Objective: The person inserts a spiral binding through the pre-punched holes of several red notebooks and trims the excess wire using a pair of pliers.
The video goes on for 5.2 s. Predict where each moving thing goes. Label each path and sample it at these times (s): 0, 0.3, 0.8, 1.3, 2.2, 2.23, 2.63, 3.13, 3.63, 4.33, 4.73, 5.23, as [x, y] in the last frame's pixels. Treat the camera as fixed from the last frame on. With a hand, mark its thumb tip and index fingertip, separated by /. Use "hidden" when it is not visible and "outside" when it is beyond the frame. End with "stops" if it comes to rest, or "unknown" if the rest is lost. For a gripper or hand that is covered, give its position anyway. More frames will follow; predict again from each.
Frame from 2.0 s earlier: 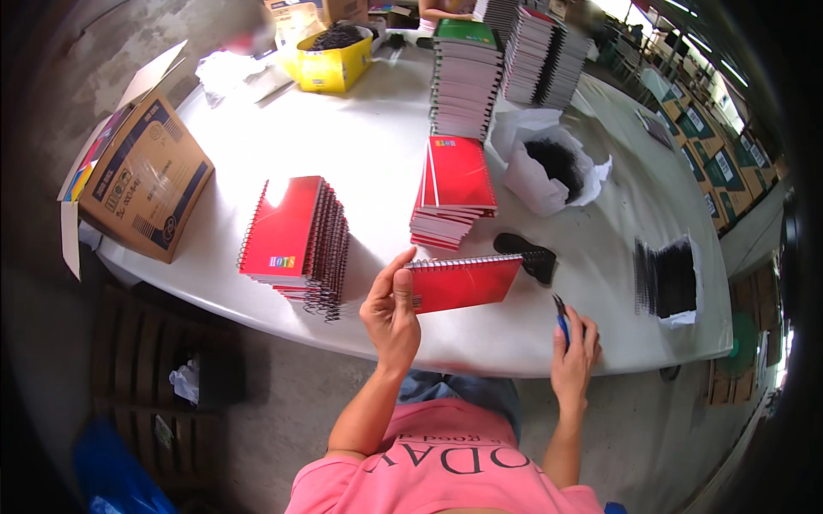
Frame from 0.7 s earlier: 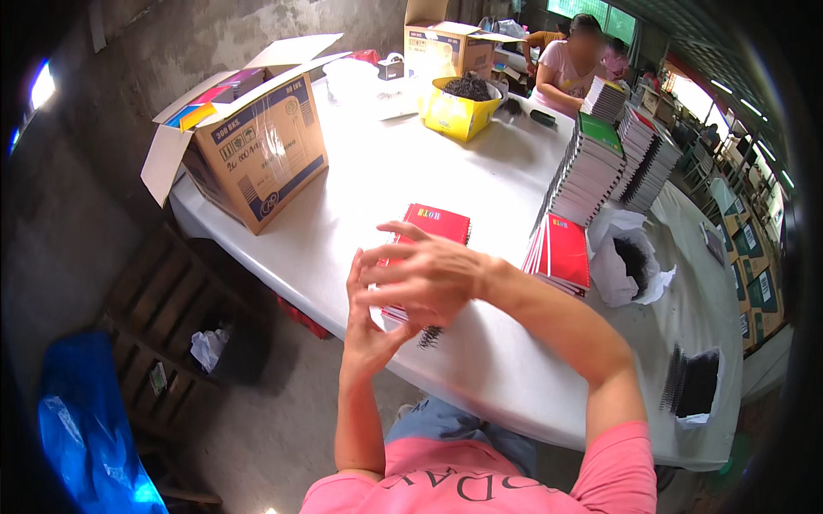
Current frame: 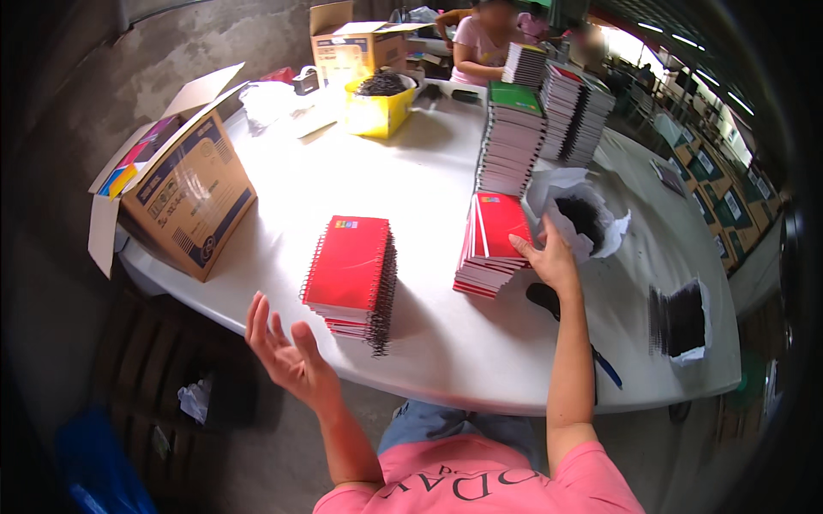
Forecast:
red notebook: [502, 226] [511, 223] [517, 343] [506, 343] [491, 341] [492, 342] [497, 341] [500, 344] [496, 346] [502, 354] [498, 351] [499, 339]
black rubber pad: [544, 298] [544, 298] [544, 298] [544, 298] [544, 298] [544, 298] [544, 298] [544, 298] [544, 298] [543, 345] [543, 363] [535, 329]
black spiral coil: hidden hidden hidden hidden [561, 347] [560, 346] [548, 348] [563, 349] [559, 361] [557, 374] [562, 389] [551, 360]
left hand: [301, 324]/[264, 302] [483, 333]/[476, 307] [505, 355]/[533, 325] [537, 359]/[517, 332] [525, 353]/[503, 333] [525, 353]/[504, 333] [531, 355]/[509, 331] [526, 357]/[519, 326] [526, 360]/[504, 340] [521, 363]/[502, 347] [519, 366]/[502, 344] [519, 359]/[497, 335]
right hand: [517, 241]/[545, 214] [525, 231]/[541, 210] [540, 357]/[554, 321] [636, 312]/[648, 294] [551, 348]/[549, 329] [549, 348]/[547, 330] [545, 355]/[535, 337] [548, 352]/[548, 338] [552, 330]/[550, 302] [545, 349]/[536, 343] [540, 348]/[532, 340] [540, 339]/[530, 332]

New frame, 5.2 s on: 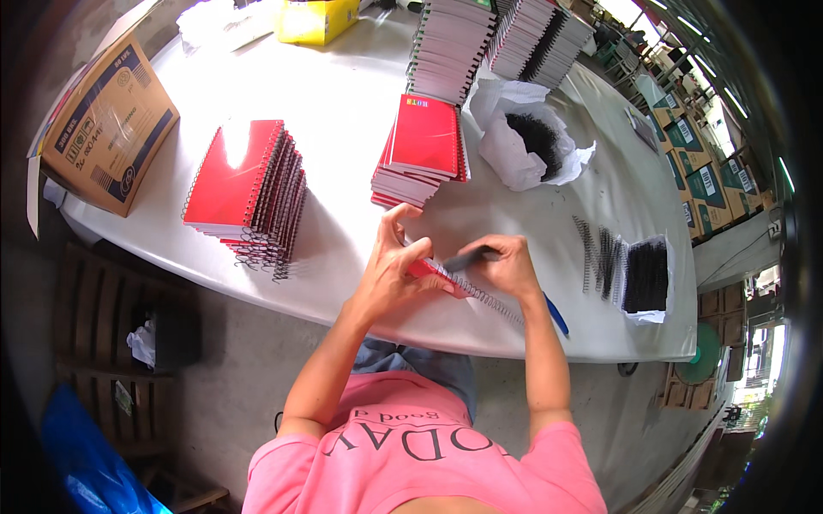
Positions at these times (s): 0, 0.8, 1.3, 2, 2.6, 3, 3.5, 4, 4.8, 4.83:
red notebook: [424, 267] [418, 264] [438, 269] [434, 267] [424, 247] [430, 243] [372, 244] [227, 178] [226, 170] [226, 170]
blue-handled pliers: [554, 314] [554, 314] [554, 314] [535, 311] [447, 293] [448, 301] [553, 317] stops
black rubber pad: [468, 260] [459, 283] [441, 255] [472, 231] stops
black spiral coil: [486, 298] [478, 306] [466, 284] [450, 251] [439, 240] [436, 234] [388, 212] [282, 187] hidden hidden
left hand: [448, 293]/[422, 262] [445, 289]/[408, 236] [442, 285]/[401, 228] [418, 254]/[383, 209] [404, 260]/[333, 210] [407, 254]/[320, 215] [309, 258]/[245, 214] [188, 209]/[181, 191] [238, 284]/[192, 245] [272, 277]/[223, 237]
right hand: [475, 271]/[462, 262] [455, 262]/[447, 252] [446, 253]/[436, 244] [529, 316]/[552, 290] [430, 315]/[440, 277] [458, 316]/[450, 285] [465, 270]/[485, 218] [270, 130]/[277, 112] [444, 158]/[468, 135] [447, 157]/[472, 131]

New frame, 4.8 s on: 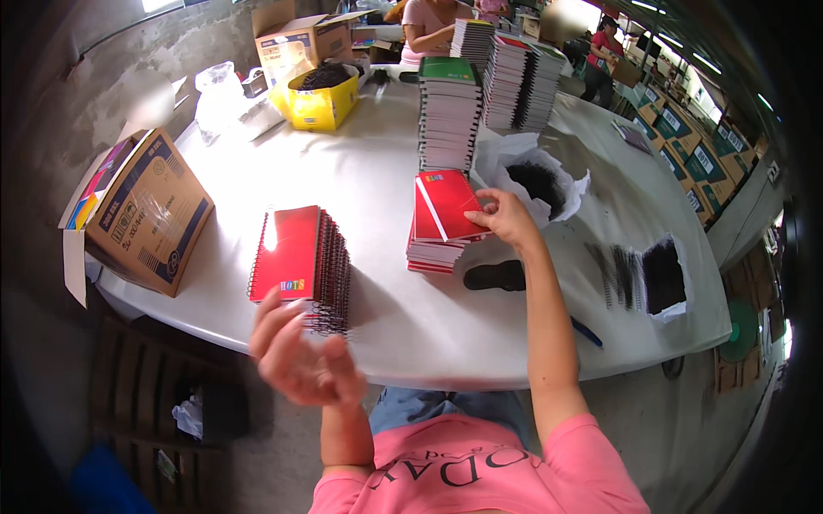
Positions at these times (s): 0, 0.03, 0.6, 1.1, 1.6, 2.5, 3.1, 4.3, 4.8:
red notebook: [450, 204] [452, 205] [465, 328] [464, 320] [457, 319] [461, 318] [465, 320] [462, 319] [478, 325]
black rubber pad: [495, 276] [495, 276] [495, 276] [495, 276] [495, 276] [495, 276] [493, 275] [503, 330] [479, 293]
black spiral coil: hidden hidden hidden hidden [527, 316] [530, 327] [536, 346] [517, 341] [497, 325]
left hand: [330, 339]/[288, 313] [356, 331]/[314, 305] [486, 325]/[488, 297] [504, 326]/[482, 312] [496, 327]/[477, 316] [497, 329]/[476, 310] [497, 334]/[473, 307] [485, 331]/[455, 303] [483, 332]/[438, 286]
right hand: [463, 218]/[479, 193] [466, 217]/[482, 188] [514, 323]/[523, 274] [617, 270]/[616, 250] [524, 315]/[517, 304] [515, 328]/[510, 318] [515, 291]/[499, 268] [504, 307]/[493, 297] [487, 301]/[472, 294]

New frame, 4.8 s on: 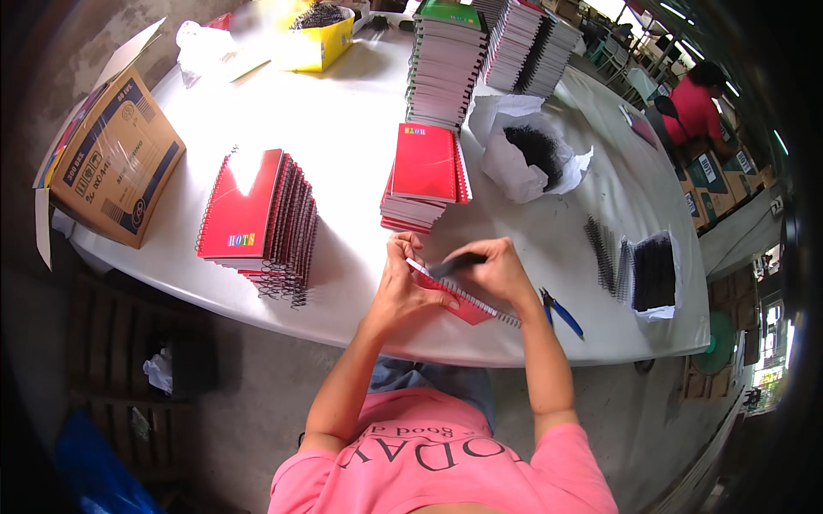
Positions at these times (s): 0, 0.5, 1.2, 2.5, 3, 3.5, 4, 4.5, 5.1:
red notebook: [453, 297] [453, 292] [449, 263] [324, 118] [241, 205] stops
red notebook: [426, 162] [426, 162] [426, 162] [426, 162] [426, 162] [438, 163] [455, 178] [441, 290] [433, 297]
blue-handled pliers: [557, 312] [557, 312] [480, 312] [551, 319] stops
black rubber pad: [457, 265] [500, 233] stops
black spiral coil: [473, 299] [465, 281] [461, 259] hidden hidden hidden hidden hidden hidden
left hand: [457, 305]/[413, 250] [437, 278]/[410, 255] [440, 284]/[393, 239] [186, 263]/[164, 240] [225, 245]/[209, 219] [254, 294]/[200, 273] [461, 263]/[442, 211] [478, 311]/[470, 280] [476, 310]/[452, 288]
right hand: [465, 272]/[450, 263] [516, 255]/[522, 225] [466, 334]/[470, 297] [310, 63]/[304, 35] [382, 114]/[383, 63] [447, 176]/[467, 160] [478, 212]/[492, 183] [590, 245]/[610, 232] [573, 262]/[573, 231]

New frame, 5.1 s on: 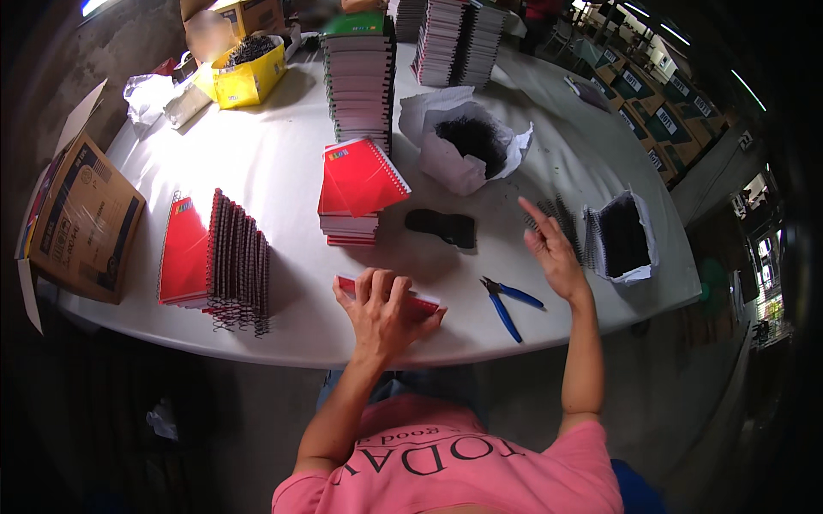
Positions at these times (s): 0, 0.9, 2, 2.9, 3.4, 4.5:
red notebook: [391, 302] [401, 296] [405, 310] [398, 297] [407, 294] [393, 264]
blue-handled pliers: [507, 302] [507, 302] [507, 302] [507, 302] [507, 302] [413, 322]
black rubber pad: [441, 227] [441, 227] [456, 315] [409, 292] [448, 229] [448, 229]
black spiral coil: [534, 227] [466, 307] [488, 320] [440, 308] [417, 278] [400, 259]
left hand: [436, 308]/[406, 290] [440, 308]/[414, 281] [435, 315]/[404, 294] [421, 310]/[362, 267] [386, 283]/[359, 267] [387, 288]/[345, 260]
right hand: [529, 241]/[524, 209] [444, 301]/[437, 270] [460, 288]/[445, 284] [424, 271]/[410, 262] [483, 259]/[484, 223] [412, 334]/[408, 302]

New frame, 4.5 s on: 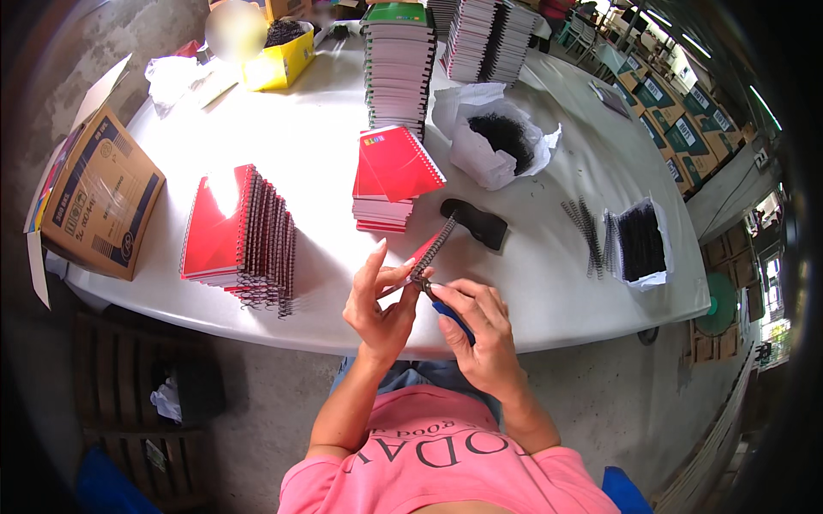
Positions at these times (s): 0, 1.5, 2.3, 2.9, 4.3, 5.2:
red notebook: [428, 251] [223, 222] [214, 220] stops
red notebook: [401, 162] [401, 162] [401, 193] [419, 288] [417, 282] [424, 288]
blue-handled pliers: [446, 308] [545, 301] stops
black rubber pad: [475, 222] [475, 222] [475, 222] [475, 222] [475, 222] [502, 282]
left hand: [418, 275]/[381, 243] [176, 263]/[188, 234] [399, 321]/[363, 289] [466, 296]/[439, 273] [457, 296]/[427, 265] [459, 299]/[425, 284]
right hand: [444, 321]/[441, 289] [229, 180]/[240, 160] [422, 210]/[426, 167] [584, 233]/[597, 220] [475, 286]/[463, 268] [498, 272]/[489, 252]

